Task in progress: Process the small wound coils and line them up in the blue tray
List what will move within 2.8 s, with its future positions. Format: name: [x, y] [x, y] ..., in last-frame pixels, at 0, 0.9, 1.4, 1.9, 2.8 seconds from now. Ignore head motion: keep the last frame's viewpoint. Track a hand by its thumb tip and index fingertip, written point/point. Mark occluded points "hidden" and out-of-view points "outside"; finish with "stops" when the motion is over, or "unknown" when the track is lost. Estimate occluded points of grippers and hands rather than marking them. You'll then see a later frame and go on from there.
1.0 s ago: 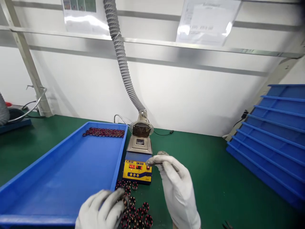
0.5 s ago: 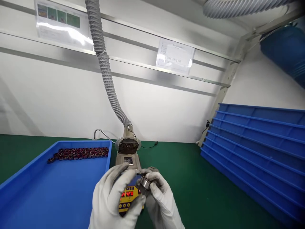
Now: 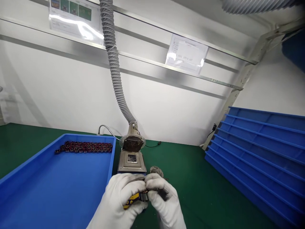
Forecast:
small wound coil with metal ring: [143, 195] [179, 177] [230, 187] [209, 178] [202, 178]
left hand: [144, 199]/[145, 184] outside/[190, 208] unknown
right hand: [149, 195]/[149, 193] [185, 170]/[177, 171] [237, 178]/[223, 175] [216, 171]/[203, 170] [207, 171]/[195, 168]

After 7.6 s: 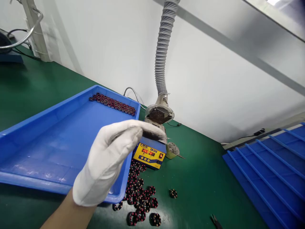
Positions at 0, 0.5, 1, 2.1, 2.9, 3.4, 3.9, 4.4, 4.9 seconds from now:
small wound coil with metal ring: [173, 193] [173, 193] [175, 180] [192, 159] [184, 158] [186, 159] [179, 157] [176, 158] hidden

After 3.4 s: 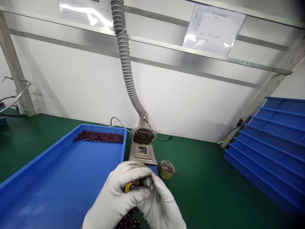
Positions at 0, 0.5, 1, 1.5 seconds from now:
small wound coil with metal ring: [147, 181] [143, 181] [139, 183] hidden
left hand: [150, 192]/[155, 175] [139, 179]/[140, 173] [135, 167]/[137, 166] [130, 170]/[127, 162]
right hand: [151, 176]/[146, 169] [147, 179]/[146, 174] [139, 189]/[142, 196] unknown

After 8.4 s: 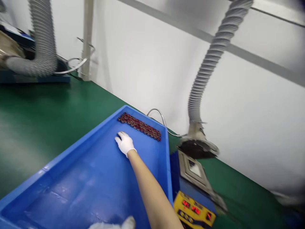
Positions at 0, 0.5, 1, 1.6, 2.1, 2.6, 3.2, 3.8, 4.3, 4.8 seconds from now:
right hand: [116, 137]/[115, 133] outside outside unknown

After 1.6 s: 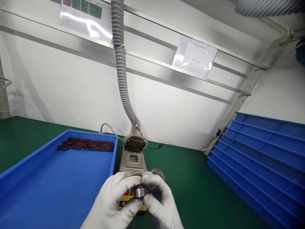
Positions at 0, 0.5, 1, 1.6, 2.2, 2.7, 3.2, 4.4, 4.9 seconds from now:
small wound coil with metal ring: [140, 191] [140, 187] [139, 185] [134, 186] [133, 187] [138, 187] [129, 187] [136, 195] [138, 186]
left hand: [140, 200]/[142, 180] [136, 190]/[140, 177] [136, 188]/[140, 176] [126, 183]/[129, 175] [129, 181]/[131, 183] [138, 197]/[141, 178] [135, 190]/[137, 184] [111, 175]/[110, 172] [128, 183]/[130, 170]
right hand: [149, 197]/[145, 184] [154, 178]/[153, 174] [139, 187]/[139, 176] [137, 185]/[136, 178] [135, 185]/[135, 175] [143, 181]/[136, 177] [135, 185]/[131, 179] [139, 195]/[136, 188] [130, 191]/[142, 195]

